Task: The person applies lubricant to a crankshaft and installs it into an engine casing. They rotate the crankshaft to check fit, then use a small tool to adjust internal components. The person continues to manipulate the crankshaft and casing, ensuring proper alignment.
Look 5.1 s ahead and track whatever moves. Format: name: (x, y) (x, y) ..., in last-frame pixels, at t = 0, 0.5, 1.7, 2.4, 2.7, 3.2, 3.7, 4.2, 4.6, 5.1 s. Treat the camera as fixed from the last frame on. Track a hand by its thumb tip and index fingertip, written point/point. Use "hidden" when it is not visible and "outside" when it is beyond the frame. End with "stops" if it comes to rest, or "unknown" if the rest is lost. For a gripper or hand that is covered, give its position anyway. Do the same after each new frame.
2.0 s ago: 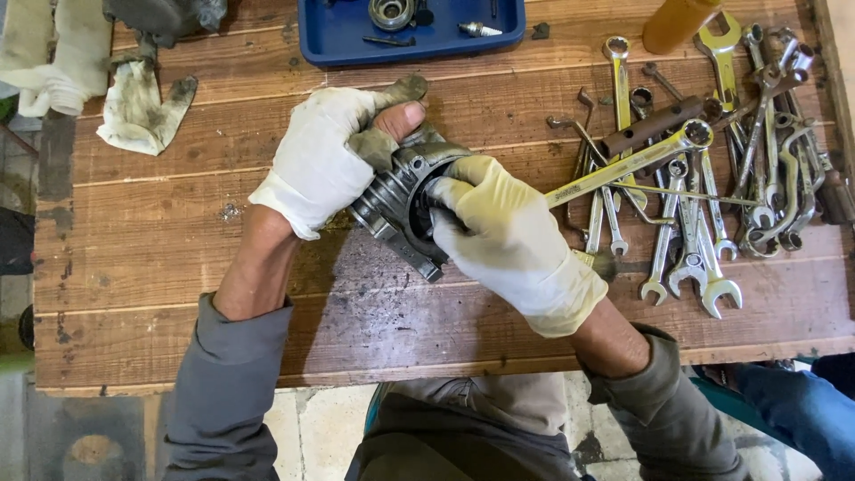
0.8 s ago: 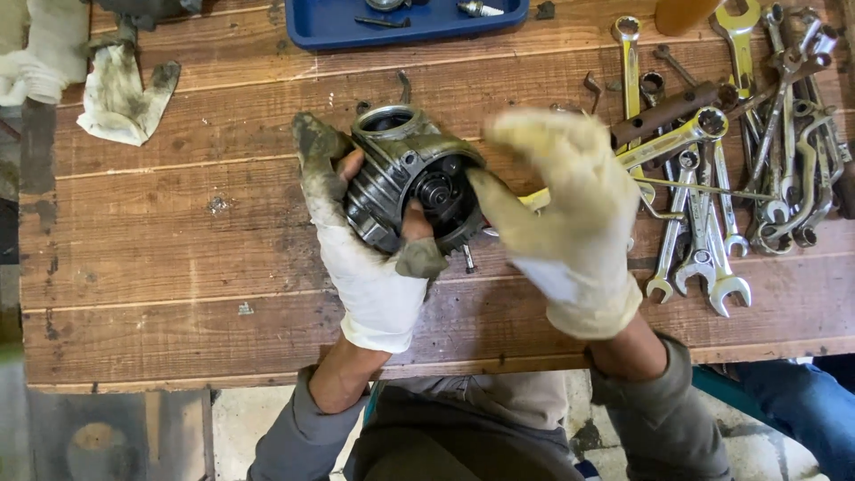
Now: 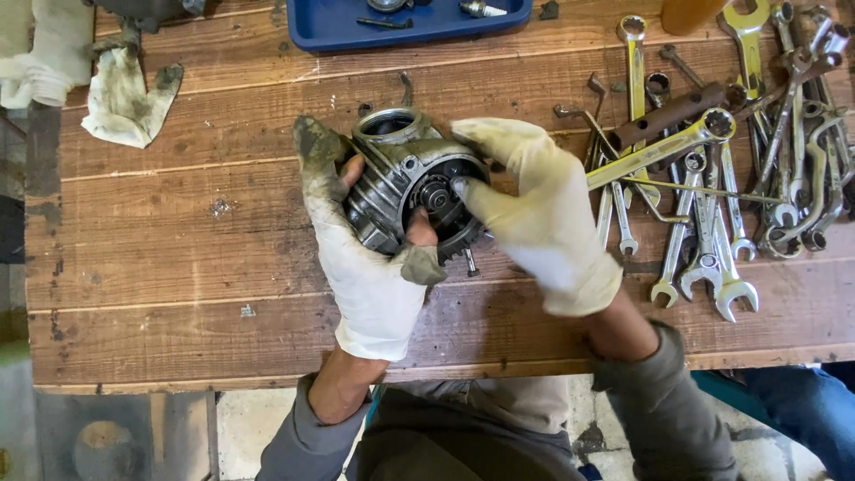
left hand: (416, 220)/(335, 157) (425, 212)/(317, 146) (420, 217)/(343, 140) (418, 215)/(328, 130) (423, 222)/(331, 134) (419, 218)/(333, 138) (409, 218)/(343, 136) (421, 228)/(340, 137) (420, 223)/(351, 151) (329, 155)/(366, 143)
right hand: (460, 183)/(461, 128) (443, 214)/(438, 185) (458, 190)/(462, 140) (455, 190)/(457, 146) (457, 197)/(460, 147) (455, 195)/(461, 149) (452, 173)/(438, 136) (461, 182)/(456, 129) (468, 198)/(487, 169) (401, 208)/(446, 196)

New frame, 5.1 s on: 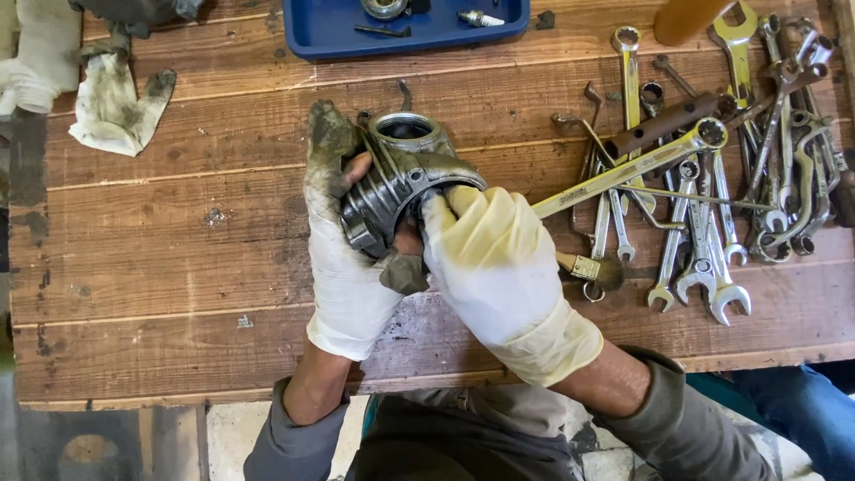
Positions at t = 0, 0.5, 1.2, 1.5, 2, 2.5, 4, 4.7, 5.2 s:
finned metal engine casing: (409, 184) (409, 182) (406, 183) (408, 183) (402, 186) (404, 183) (405, 188) (405, 206) (415, 196)
left hand: (334, 164)/(370, 152) (380, 194)/(358, 149) (407, 225)/(344, 145) (391, 206)/(352, 145) (411, 231)/(328, 134) (410, 229)/(323, 132) (411, 227)/(342, 147) (413, 255)/(327, 143) (411, 230)/(338, 140)
right hand: (408, 217)/(452, 205) (405, 223)/(436, 212) (402, 227)/(436, 216) (400, 232)/(436, 207) (407, 231)/(430, 209) (411, 234)/(424, 205) (427, 220)/(440, 207) (459, 220)/(460, 221) (459, 208)/(467, 147)

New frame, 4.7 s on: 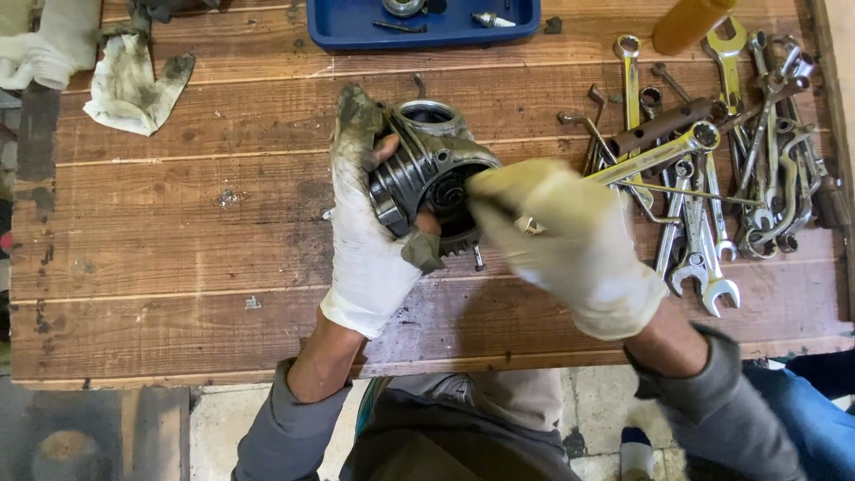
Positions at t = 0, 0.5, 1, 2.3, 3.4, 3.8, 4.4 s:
left hand: (439, 220)/(359, 115) (427, 209)/(365, 118) (435, 205)/(367, 121) (443, 198)/(367, 112) stops
right hand: (476, 198)/(477, 198) (474, 190)/(482, 133) (470, 187)/(480, 134) (519, 197)/(546, 131) (529, 262)/(539, 251) (493, 268)/(511, 281) (542, 237)/(545, 268)

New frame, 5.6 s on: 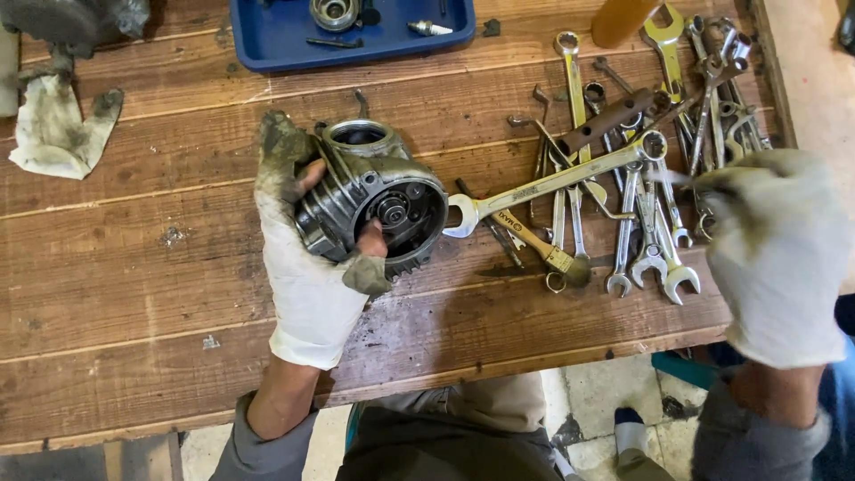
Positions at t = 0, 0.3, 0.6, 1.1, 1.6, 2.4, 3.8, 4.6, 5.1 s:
long thin metal tool with bent end: (695, 182) (606, 306) (512, 311) (492, 277) (494, 294) (489, 291) (502, 307) (482, 291) (486, 307)
right hand: (712, 184)/(697, 185) (566, 287)/(583, 262) (463, 261)/(478, 253) (455, 240)/(453, 235) (445, 243)/(459, 237) (451, 248)/(456, 247) (460, 256)/(474, 252) (450, 248)/(462, 239) (444, 254)/(458, 250)

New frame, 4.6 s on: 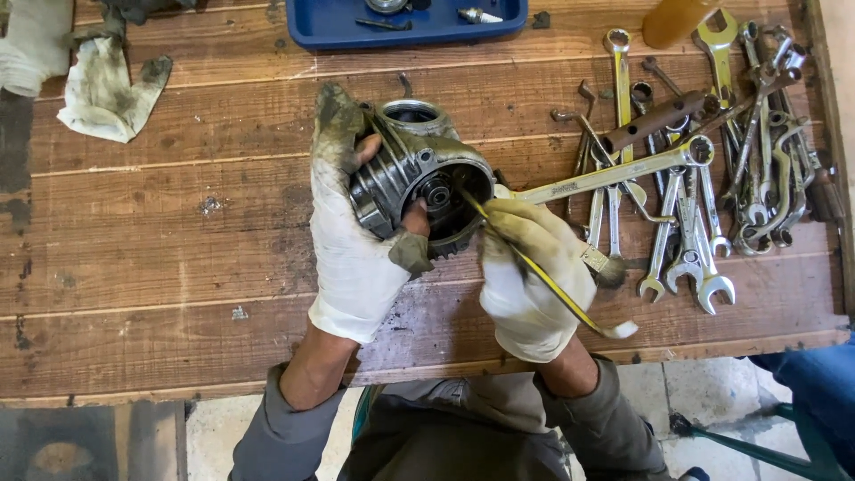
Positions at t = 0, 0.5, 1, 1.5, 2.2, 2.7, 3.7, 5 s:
long thin metal tool with bent end: (537, 269) (537, 286) (533, 277) (529, 279) (530, 269) (516, 285) (536, 206) (635, 225)
left hand: (413, 206)/(347, 125) (416, 203)/(343, 121) (413, 206)/(347, 123) (413, 206)/(341, 121) (425, 201)/(338, 114) (418, 205)/(334, 118) (418, 204)/(340, 118) (432, 218)/(341, 114)
right hand: (496, 229)/(510, 221) (487, 236)/(503, 233) (483, 224)/(493, 217) (487, 233)/(489, 231) (481, 226)/(492, 215) (456, 240)/(469, 229) (568, 216)/(550, 199) (449, 217)/(457, 201)

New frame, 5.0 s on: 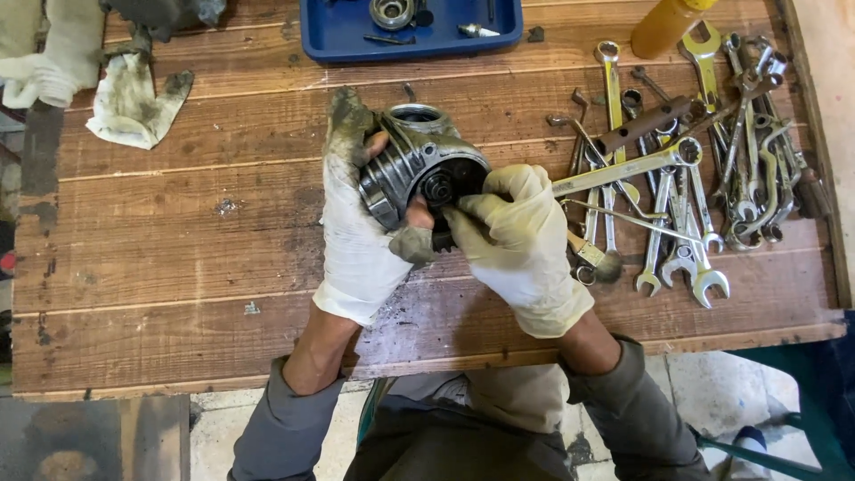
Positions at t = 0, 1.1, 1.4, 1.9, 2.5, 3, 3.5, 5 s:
finned metal engine casing: (422, 174) (414, 181) (435, 192) (431, 203) (414, 224) (389, 249) (384, 252) (418, 225)
crankshaft with bearing: (438, 187) hidden hidden hidden hidden hidden (422, 250) hidden
left hand: (437, 210)/(353, 115) (342, 180)/(357, 119) (366, 188)/(345, 130) (348, 212)/(332, 159) (360, 254)/(335, 214) (316, 267)/(305, 234) (303, 273)/(299, 238) (338, 238)/(346, 190)
right hand: (452, 213)/(460, 197) (400, 249)/(447, 168) (452, 222)/(462, 164) (455, 232)/(466, 158) (443, 277)/(458, 171) (408, 302)/(424, 225) (402, 321)/(422, 241) (441, 282)/(455, 205)

